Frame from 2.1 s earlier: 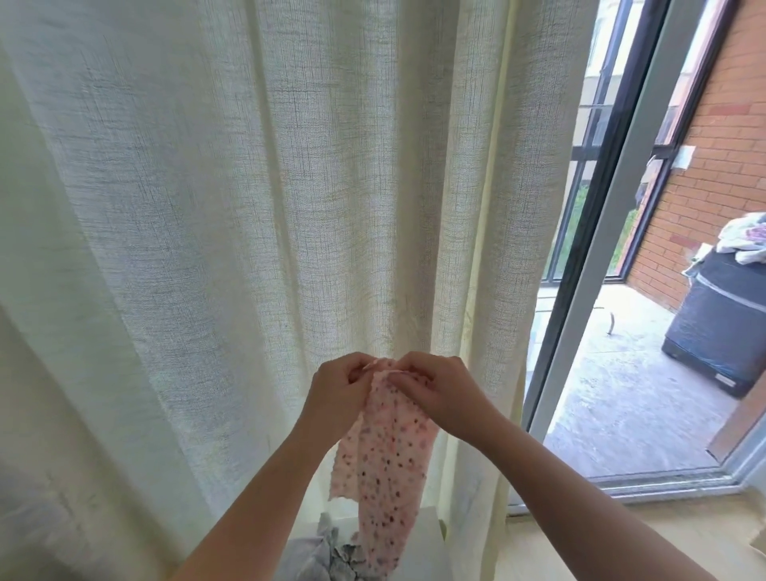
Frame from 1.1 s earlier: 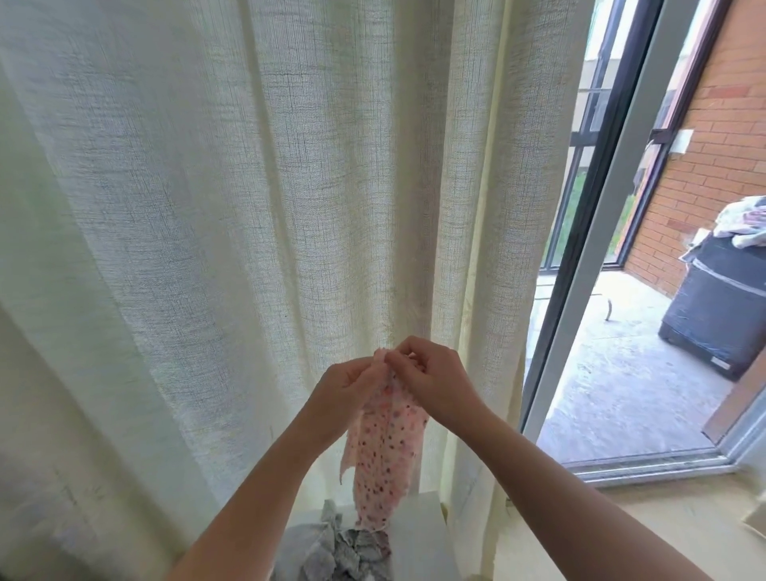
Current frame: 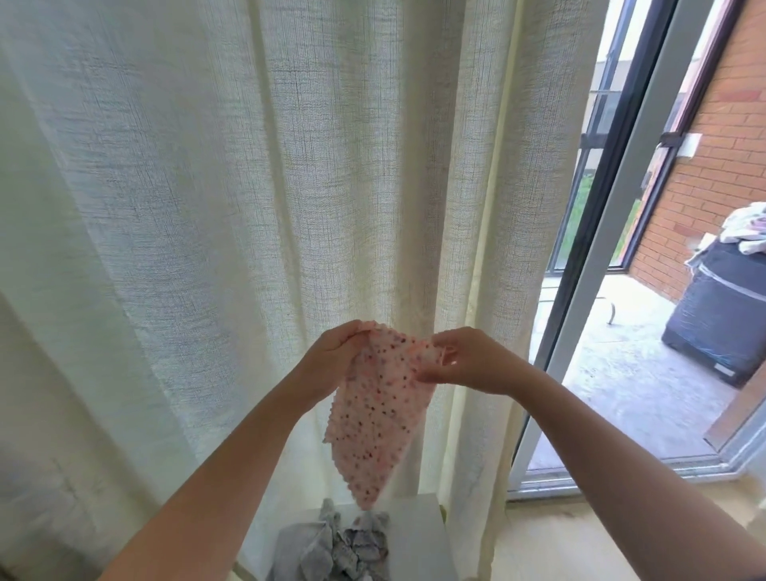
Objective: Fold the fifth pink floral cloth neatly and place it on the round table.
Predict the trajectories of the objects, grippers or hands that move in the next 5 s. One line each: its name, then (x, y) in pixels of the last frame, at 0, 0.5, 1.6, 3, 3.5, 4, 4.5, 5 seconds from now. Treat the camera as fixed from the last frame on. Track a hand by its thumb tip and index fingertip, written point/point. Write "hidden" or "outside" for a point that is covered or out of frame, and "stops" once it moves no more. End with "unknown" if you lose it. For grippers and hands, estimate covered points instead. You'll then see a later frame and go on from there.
pink floral cloth: (378, 410) (392, 367) (418, 405) outside outside outside outside outside
left hand: (366, 331)/(387, 334) (369, 314)/(391, 325) (388, 394)/(389, 370) outside outside outside outside outside
right hand: (410, 380)/(423, 371) (417, 343)/(407, 343) (460, 380)/(434, 388) outside outside outside outside outside

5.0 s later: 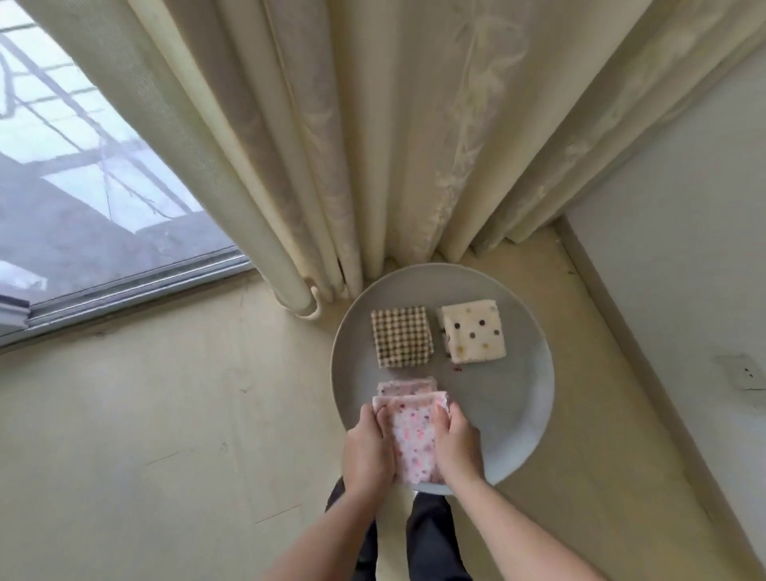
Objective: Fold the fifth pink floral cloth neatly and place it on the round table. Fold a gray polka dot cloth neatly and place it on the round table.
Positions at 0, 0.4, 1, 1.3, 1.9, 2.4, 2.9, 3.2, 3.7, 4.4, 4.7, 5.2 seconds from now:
pink floral cloth: (413, 437) (412, 419) (414, 415) (410, 414) (410, 414) (410, 414) hidden hidden hidden hidden hidden hidden
left hand: (378, 406)/(383, 428) (383, 395)/(386, 411) (399, 390)/(410, 398) (391, 384)/(399, 391) outside outside outside outside outside outside outside unknown
right hand: (439, 404)/(434, 422) (431, 390)/(429, 399) (433, 385)/(422, 394) (437, 380)/(429, 384) outside outside outside outside outside outside outside unknown

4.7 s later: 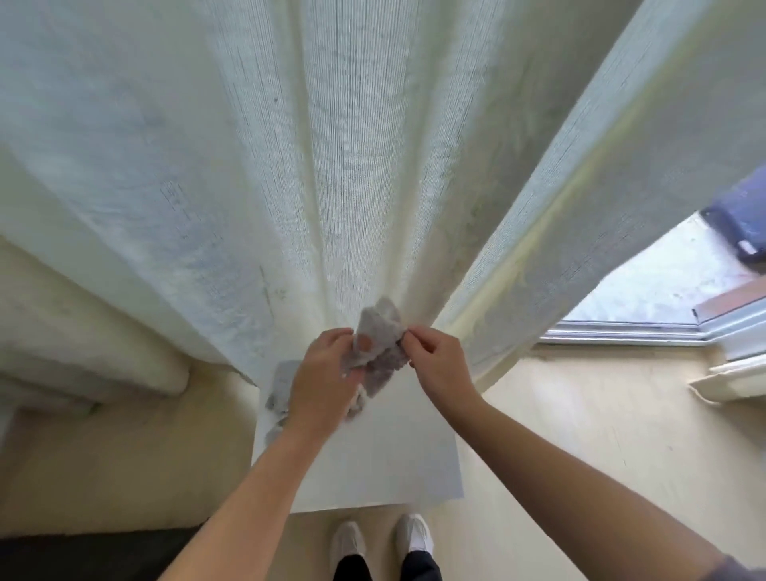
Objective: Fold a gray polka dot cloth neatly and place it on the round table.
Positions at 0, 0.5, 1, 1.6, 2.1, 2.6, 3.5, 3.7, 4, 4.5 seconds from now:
gray polka dot cloth with red marks: (377, 345) (349, 361) (378, 352) (377, 378) (394, 385) (357, 366) (322, 391) (329, 375) (350, 362) (377, 355)
left hand: (356, 364)/(362, 340) (308, 278)/(305, 301) (318, 276)/(340, 297) (298, 295)/(324, 302) (334, 328)/(349, 347) (283, 314)/(284, 323) (406, 312)/(373, 314) (335, 346)/(302, 342) (314, 305)/(315, 276) (283, 256)/(274, 255)
right hand: (402, 335)/(389, 348) (444, 264)/(434, 290) (444, 282)/(402, 318) (447, 306)/(432, 318) (458, 318)/(426, 340) (446, 331)/(440, 338) (350, 363)/(345, 316) (368, 331)/(385, 338) (369, 289)/(343, 288) (419, 271)/(435, 221)

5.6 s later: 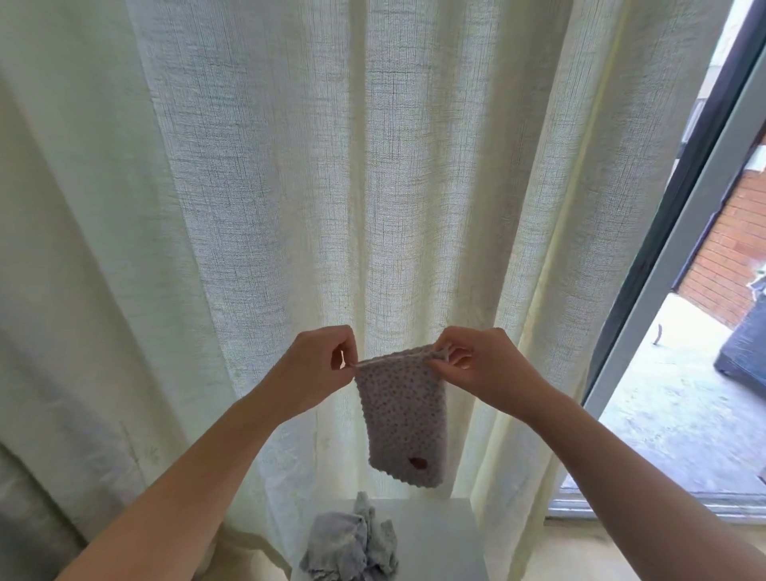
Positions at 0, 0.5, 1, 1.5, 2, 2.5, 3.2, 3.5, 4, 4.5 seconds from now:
gray polka dot cloth with red marks: (405, 416) (386, 413) (372, 417) (403, 439) (401, 445) (395, 433) (399, 449) (394, 468) (386, 459) (391, 450)
left hand: (352, 370)/(353, 364) (358, 372)/(354, 368) (376, 363)/(381, 367) (383, 385)/(390, 397) (370, 404)/(376, 399) (363, 424)/(356, 415) (382, 433)/(381, 420) (379, 446)/(392, 427) (381, 447)/(362, 437) (381, 435)/(380, 427)
right hand: (429, 362)/(434, 361) (426, 370)/(430, 368) (428, 363)/(424, 366) (425, 383)/(406, 392) (421, 408)/(408, 406) (427, 404)/(431, 413) (424, 431)/(417, 414) (422, 430)/(421, 426) (427, 442)/(430, 439) (432, 428)/(436, 428)

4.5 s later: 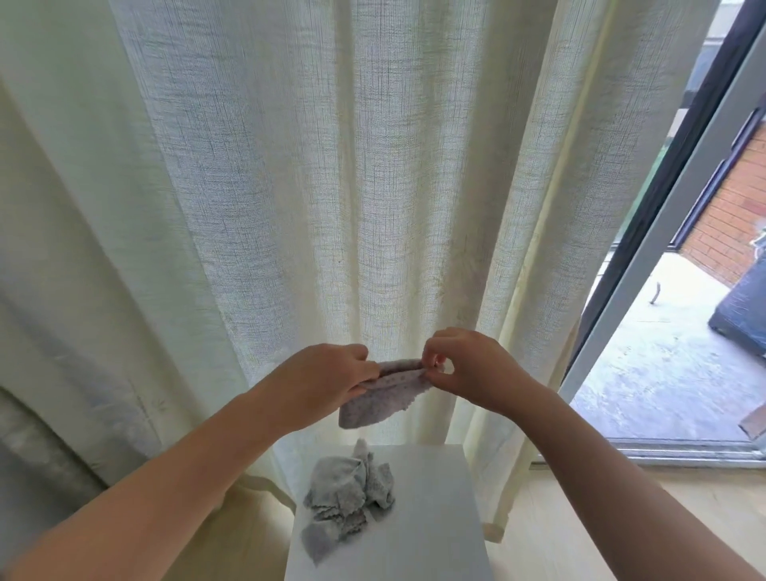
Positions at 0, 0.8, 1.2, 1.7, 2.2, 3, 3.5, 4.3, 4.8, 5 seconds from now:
gray polka dot cloth with red marks: (383, 393) (398, 376) (384, 357) (405, 365) (538, 406) outside outside outside outside outside
left hand: (372, 378)/(372, 372) (359, 368)/(358, 358) (354, 348)/(355, 312) (365, 337)/(371, 361) (498, 357)/(505, 381) outside outside outside outside outside
right hand: (423, 372)/(427, 372) (430, 355)/(425, 354) (417, 328)/(413, 329) (450, 330)/(441, 332) (580, 364)/(567, 377) outside outside outside outside outside

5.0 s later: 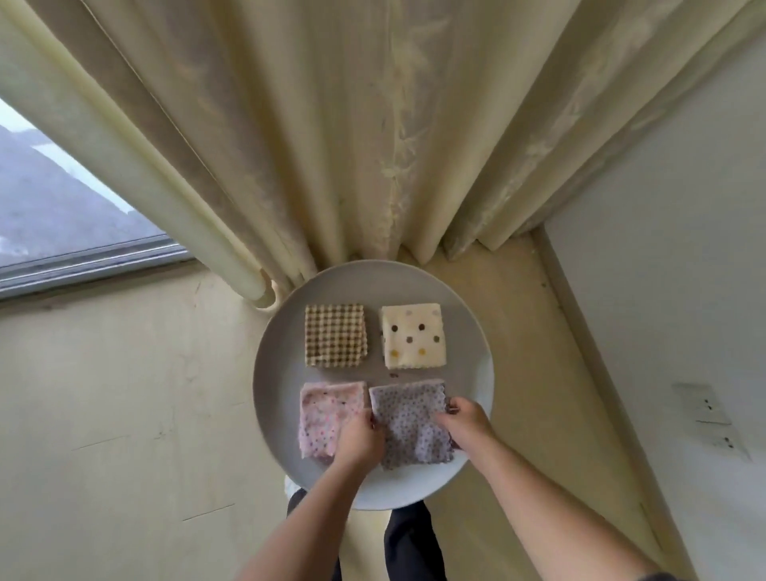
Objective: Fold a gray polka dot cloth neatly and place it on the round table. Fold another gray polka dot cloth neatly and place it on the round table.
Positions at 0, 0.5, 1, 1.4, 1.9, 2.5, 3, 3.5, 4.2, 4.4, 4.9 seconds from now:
gray polka dot cloth with red marks: (410, 423) (419, 410) (417, 407) (417, 407) (417, 407) (417, 407) hidden hidden hidden hidden hidden
left hand: (374, 423)/(382, 427) (397, 423)/(396, 398) (390, 426)/(389, 404) outside/(104, 577) unknown
right hand: (436, 414)/(435, 413) (441, 420)/(437, 390) (430, 420)/(423, 389) (204, 576)/(197, 527) outside unknown

